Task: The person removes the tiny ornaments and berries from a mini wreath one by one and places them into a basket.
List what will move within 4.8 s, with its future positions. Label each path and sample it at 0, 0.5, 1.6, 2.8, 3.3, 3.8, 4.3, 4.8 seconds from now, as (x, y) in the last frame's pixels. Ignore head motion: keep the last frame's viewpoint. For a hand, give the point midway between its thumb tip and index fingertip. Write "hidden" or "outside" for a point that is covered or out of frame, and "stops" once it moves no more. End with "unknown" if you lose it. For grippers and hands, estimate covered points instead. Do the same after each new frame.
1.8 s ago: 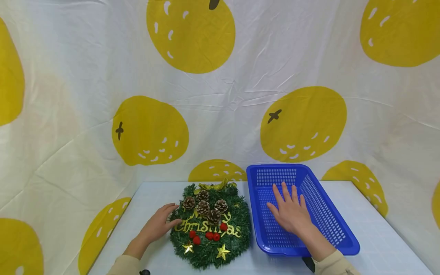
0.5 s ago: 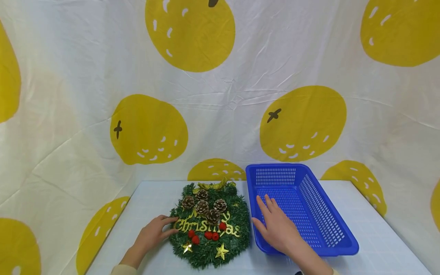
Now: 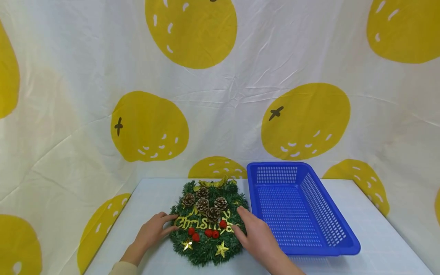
small red berry: (223, 224) (223, 224) (223, 223) (222, 223) (221, 221) (219, 218) (221, 207) (231, 188)
right hand: (234, 219) (221, 227) (221, 224) (221, 230) (220, 226) (216, 218) (217, 207) (227, 190)

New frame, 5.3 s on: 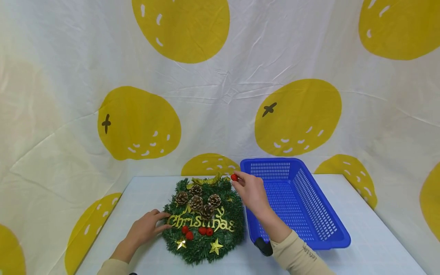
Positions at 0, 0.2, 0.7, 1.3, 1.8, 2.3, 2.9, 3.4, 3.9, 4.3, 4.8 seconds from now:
small red berry: (234, 177) (238, 172) (252, 164) (257, 165) (259, 171) (258, 177) (258, 183) (255, 197) stops
right hand: (231, 178) (236, 173) (249, 164) (256, 167) (257, 173) (256, 180) (258, 186) (258, 183) (255, 178) (249, 172) (234, 179)

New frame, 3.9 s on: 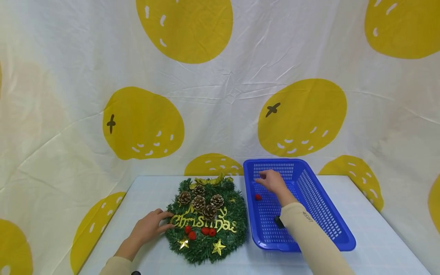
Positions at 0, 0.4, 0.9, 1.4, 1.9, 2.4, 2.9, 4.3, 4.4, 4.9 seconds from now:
right hand: (258, 178) (252, 173) (237, 179) (224, 196) (216, 203) (212, 207) (211, 207) (207, 215) stops

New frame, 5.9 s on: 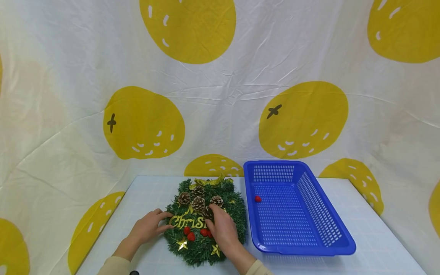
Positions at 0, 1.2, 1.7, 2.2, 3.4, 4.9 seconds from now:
brown pine cone: (208, 212) (215, 187) (220, 181) (229, 170) (241, 164) (264, 178)
right hand: (205, 215) (213, 187) (217, 179) (226, 168) (237, 162) (261, 182)

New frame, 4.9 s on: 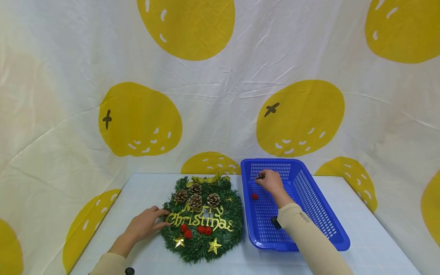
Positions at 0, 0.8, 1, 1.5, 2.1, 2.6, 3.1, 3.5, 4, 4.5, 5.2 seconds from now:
brown pine cone: (261, 176) (260, 192) stops
right hand: (258, 180) (257, 178) (253, 176) (241, 177) (228, 185) (217, 192) (209, 203) (206, 212) (205, 220) (205, 228) (207, 236)

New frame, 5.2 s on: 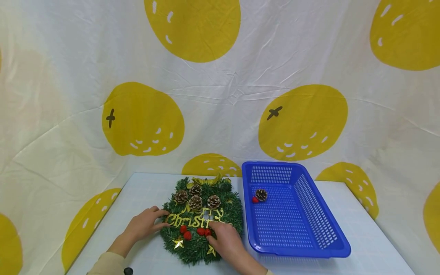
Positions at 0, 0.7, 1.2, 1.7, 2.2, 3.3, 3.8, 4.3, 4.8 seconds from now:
small red berry: (208, 232) (207, 231) (207, 231) (209, 221) (210, 210) (232, 177) (246, 168) (259, 167) (266, 171)
right hand: (206, 238) (207, 241) (207, 240) (206, 224) (206, 212) (228, 178) (244, 169) (257, 169) (266, 172)

